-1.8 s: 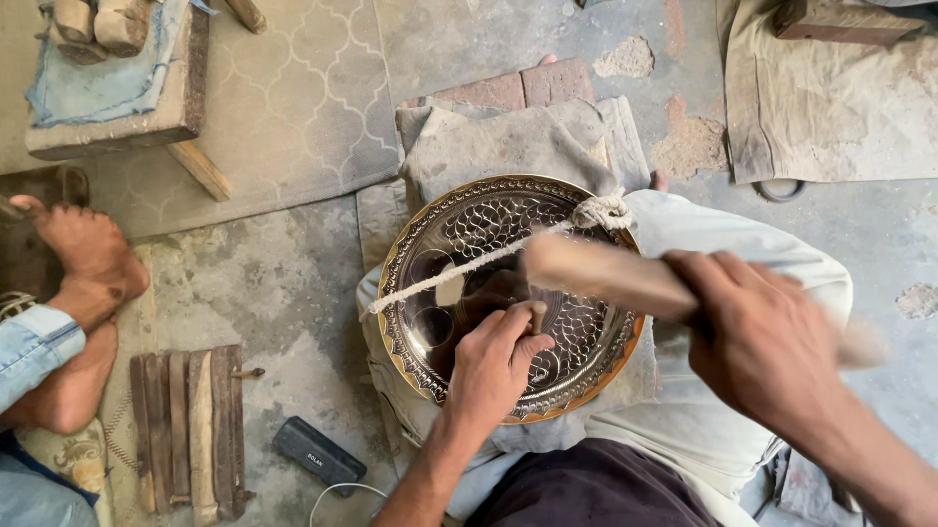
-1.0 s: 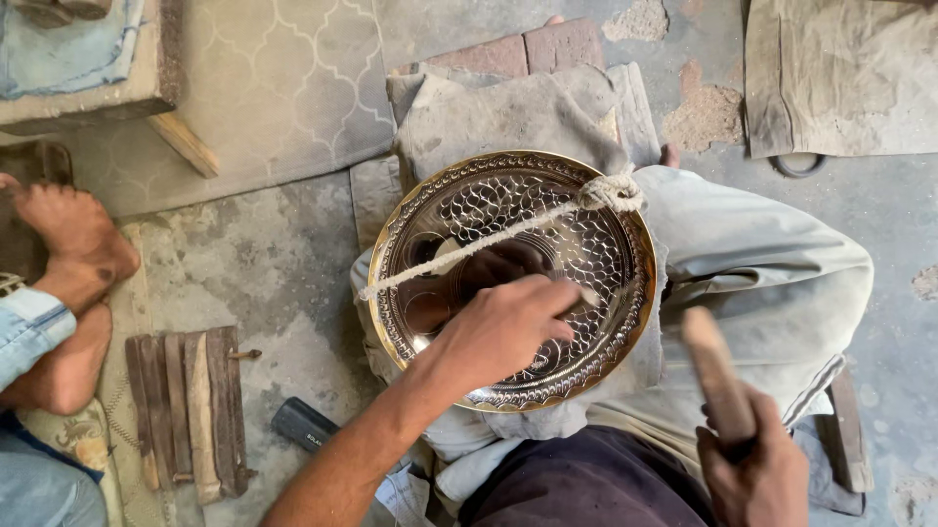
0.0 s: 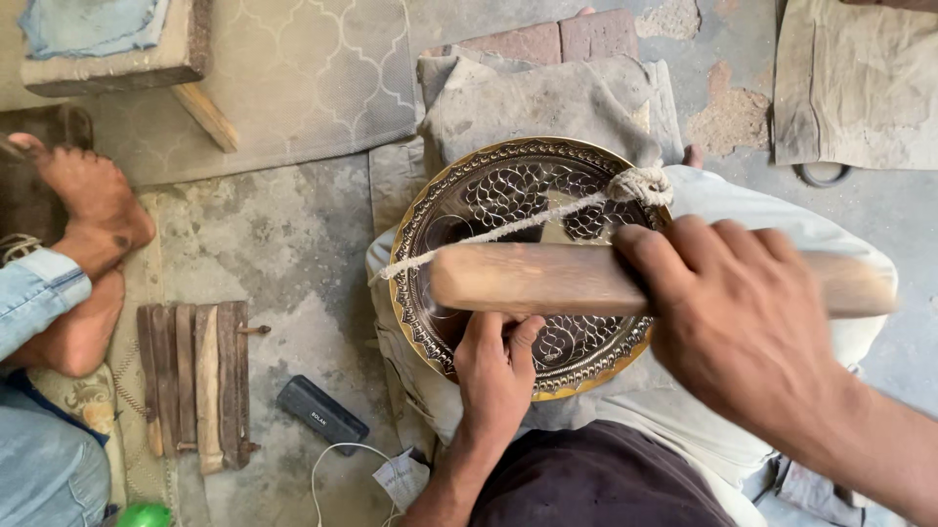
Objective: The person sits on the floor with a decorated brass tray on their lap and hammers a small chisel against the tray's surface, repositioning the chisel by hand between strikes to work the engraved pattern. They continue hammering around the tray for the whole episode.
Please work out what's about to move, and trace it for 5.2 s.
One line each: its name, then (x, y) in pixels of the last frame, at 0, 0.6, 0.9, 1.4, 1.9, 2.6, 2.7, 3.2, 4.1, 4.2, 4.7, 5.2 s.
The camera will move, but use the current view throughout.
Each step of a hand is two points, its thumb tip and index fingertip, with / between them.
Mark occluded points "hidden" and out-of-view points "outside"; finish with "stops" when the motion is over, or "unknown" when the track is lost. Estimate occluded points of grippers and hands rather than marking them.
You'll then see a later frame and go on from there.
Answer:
wooden mallet stick: (645, 281) (687, 266) (717, 298) (733, 406) (756, 328) (616, 292) (662, 287) (714, 297) (686, 417) (718, 398) (625, 278) (691, 303)
small chisel: (511, 321) (516, 317) (551, 302) (618, 342) (533, 301) (499, 351) (496, 339) (540, 314) (614, 369) (549, 292) (494, 334) (543, 315)
left hand: (542, 316)/(519, 311) (542, 320)/(520, 312) (566, 323)/(551, 299) (579, 340)/(602, 336) (552, 321)/(536, 291) (524, 331)/(504, 332) (526, 330)/(506, 333) (557, 330)/(539, 310) (577, 355)/(595, 351) (549, 326)/(557, 316) (530, 337)/(507, 339) (557, 340)/(545, 312)
right hand: (669, 289)/(641, 242) (665, 276)/(632, 229) (733, 316)/(704, 267) (707, 437)/(721, 389) (733, 365)/(762, 320) (591, 302)/(559, 252) (609, 306)/(575, 247) (711, 308)/(676, 257) (693, 453)/(708, 409) (693, 424)/(718, 400) (642, 321)/(636, 249) (729, 315)/(701, 285)

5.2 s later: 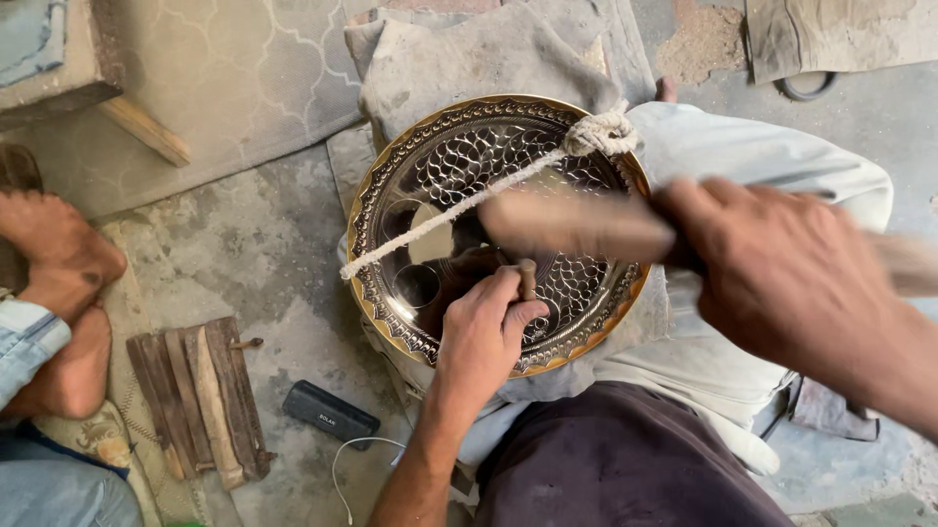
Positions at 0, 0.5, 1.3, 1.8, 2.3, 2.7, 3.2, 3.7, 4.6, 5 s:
wooden mallet stick: (682, 242) (737, 345) (747, 333) (705, 281) (617, 193) (602, 233) (697, 266) (723, 367) (709, 309) (705, 243)
small chisel: (528, 280) (594, 311) (604, 304) (501, 277) (489, 303) (497, 297) (549, 285) (600, 306) (576, 291) (497, 294)
left hand: (547, 303)/(530, 276) (558, 324)/(570, 311) (563, 320)/(581, 306) (533, 297)/(516, 289) (525, 306)/(502, 311) (533, 307)/(509, 306) (562, 311)/(542, 289) (575, 328)/(580, 305) (571, 311)/(572, 286) (534, 300)/(510, 300)
right hand: (723, 248)/(691, 221) (714, 380)/(728, 331) (717, 368)/(741, 332) (724, 320)/(725, 261) (644, 241)/(635, 152) (639, 238)/(612, 201) (744, 298)/(718, 240) (734, 387)/(742, 339) (738, 337)/(733, 285) (732, 282)/(723, 223)

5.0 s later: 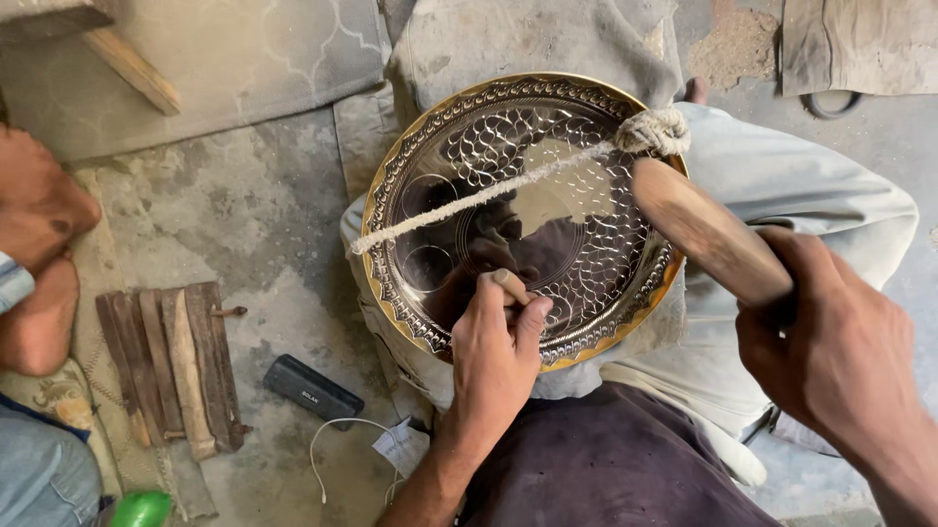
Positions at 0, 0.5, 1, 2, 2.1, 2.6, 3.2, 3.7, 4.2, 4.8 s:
wooden mallet stick: (736, 255) (700, 246) (733, 272) (709, 268) (689, 248) (566, 226) (730, 231) (814, 284) (759, 221) (605, 233)
small chisel: (513, 287) (514, 302) (587, 285) (573, 282) (556, 278) (510, 306) (582, 276) (629, 278) (588, 274) (518, 302)
left hand: (551, 297)/(526, 294) (549, 304)/(522, 305) (589, 312)/(580, 284) (581, 304)/(568, 273) (576, 301)/(555, 277) (550, 300)/(525, 309) (591, 305)/(573, 277) (606, 298)/(620, 271) (592, 299)/(587, 263) (556, 300)/(533, 302)
right hand: (759, 297)/(758, 236) (656, 247)/(598, 185) (798, 311)/(749, 242) (775, 288)/(743, 231) (749, 270)/(716, 211) (645, 265)/(596, 169) (784, 277)/(747, 229) (799, 331)/(821, 276) (773, 279)/(759, 211) (695, 250)/(617, 177)

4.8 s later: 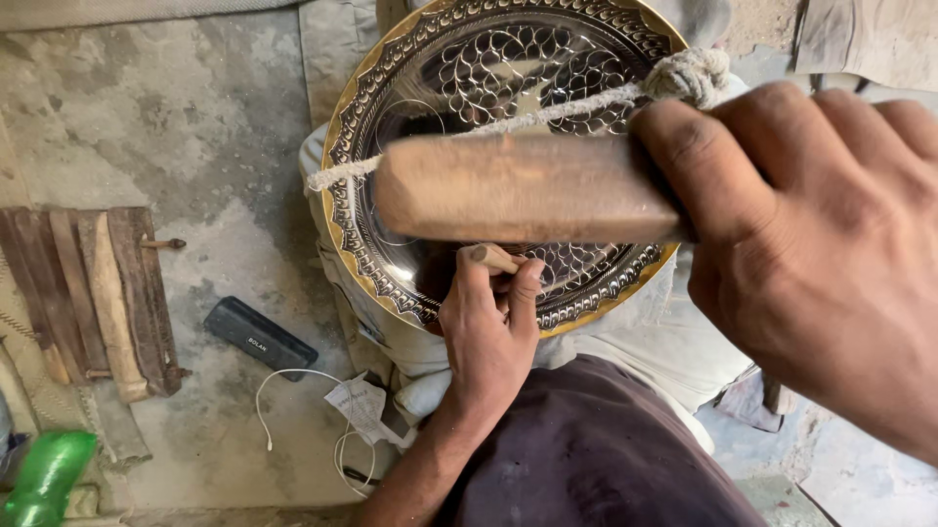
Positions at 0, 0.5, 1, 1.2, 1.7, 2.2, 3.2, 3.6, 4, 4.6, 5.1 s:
wooden mallet stick: (616, 190) (670, 208) (739, 272) (777, 270) (737, 234) (646, 217) (792, 233) (860, 218) (649, 215) (553, 258) (553, 267)
small chisel: (497, 261) (523, 259) (599, 242) (609, 235) (595, 234) (516, 264) (579, 224) (604, 234) (515, 249) hidden hidden
left hand: (540, 263)/(513, 263) (550, 266)/(524, 261) (593, 262)/(586, 231) (595, 264)/(606, 222) (581, 256)/(596, 230) (540, 265)/(521, 263) (580, 249)/(581, 205) (581, 252)/(592, 222) (543, 252)/(523, 240) (526, 278)/(502, 259) (523, 286)/(505, 259)
right hand: (715, 221)/(644, 122) (724, 218)/(668, 154) (787, 309)/(785, 245) (793, 314)/(816, 264) (763, 271)/(751, 216) (713, 225)/(652, 146) (842, 271)/(840, 204) (785, 259)/(831, 194) (743, 230)/(700, 157) (634, 259)/(583, 185) (638, 257)/(570, 166)

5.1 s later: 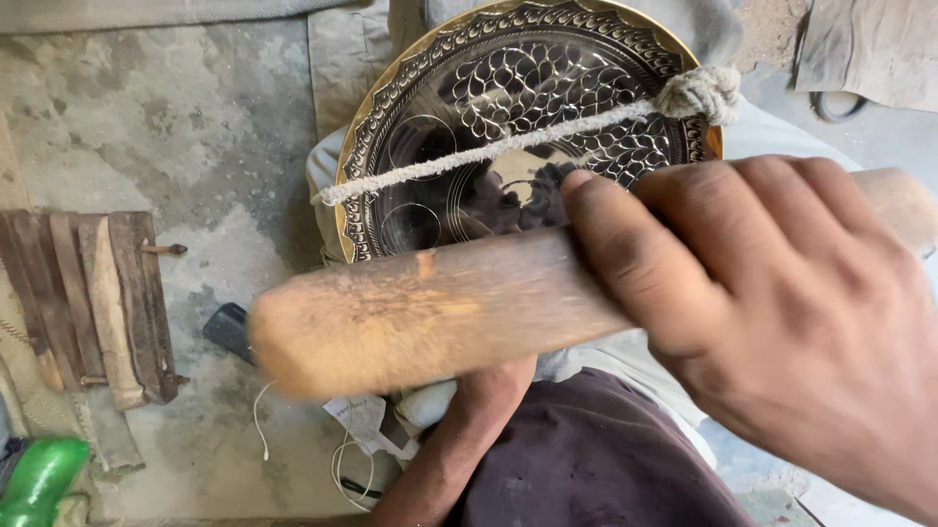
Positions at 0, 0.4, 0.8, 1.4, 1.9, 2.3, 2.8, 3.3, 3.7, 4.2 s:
wooden mallet stick: (572, 285) (673, 307) (829, 303) (753, 367) (781, 293) (766, 65) (854, 236) (732, 189) (784, 214) (827, 292)
small chisel: hidden hidden (304, 243) (444, 342) (326, 262) (273, 248) (544, 259) (548, 261) (596, 247) (652, 273)
engraved brass tray: (528, 176) (528, 176) (525, 196) (501, 187) (507, 193) (530, 210) (529, 186) stops
left hand: (530, 298)/(513, 271) (520, 278)/(504, 260) (337, 251)/(322, 230) (464, 342)/(461, 334) (354, 277)/(344, 260) (311, 258)/(289, 218) (577, 277)/(551, 246) (594, 267)/(558, 264) (620, 265)/(592, 245) (630, 290)/(657, 260)
right hand: (656, 276)/(592, 186) (746, 322)/(714, 229) (770, 344)/(811, 340) (706, 383)/(742, 364) (724, 323)/(721, 292) (715, 183)/(700, 108) (785, 279)/(826, 244) (806, 216)/(794, 105) (866, 224)/(827, 150) (815, 353)/(851, 302)

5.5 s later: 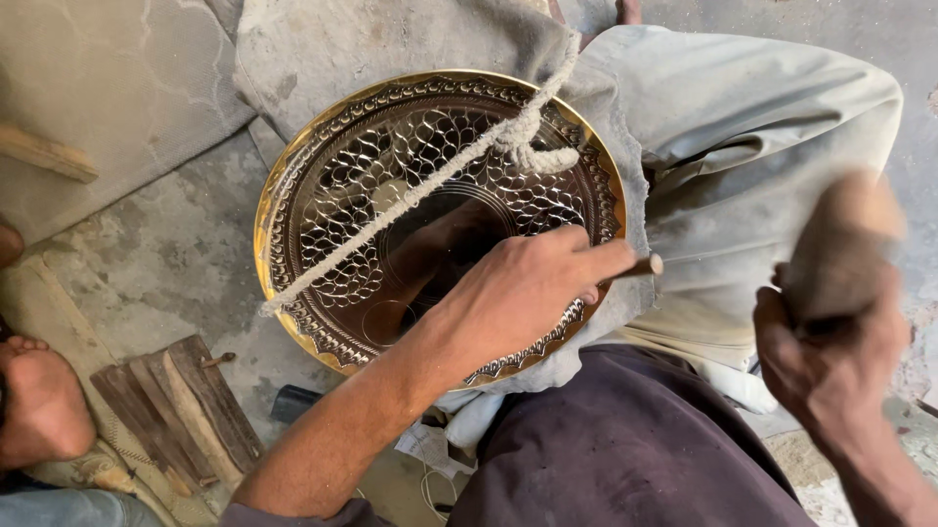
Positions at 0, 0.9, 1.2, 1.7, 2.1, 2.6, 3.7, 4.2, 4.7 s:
wooden mallet stick: (838, 261) (693, 173) (622, 196) (781, 184) (731, 313) (819, 339) (770, 122) (724, 168) (611, 155)
small chisel: (635, 268) (509, 261) (521, 264) (592, 247) (631, 284) (648, 280) (558, 239) (482, 261) (493, 269)
left hand: (587, 289)/(627, 260) (551, 260)/(522, 264) (553, 262)/(527, 261) (591, 279)/(585, 239) (590, 297)/(621, 271) (595, 283)/(647, 263) (571, 270)/(555, 226) (525, 262)/(499, 250) (537, 263)/(509, 264)
right hand: (770, 295)/(812, 254) (787, 182)/(737, 97) (735, 183)/(648, 122) (818, 249)/(812, 182) (757, 334)/(793, 304) (765, 330)/(825, 294) (790, 203)/(773, 131) (803, 192)/(765, 122) (705, 155)/(630, 84)

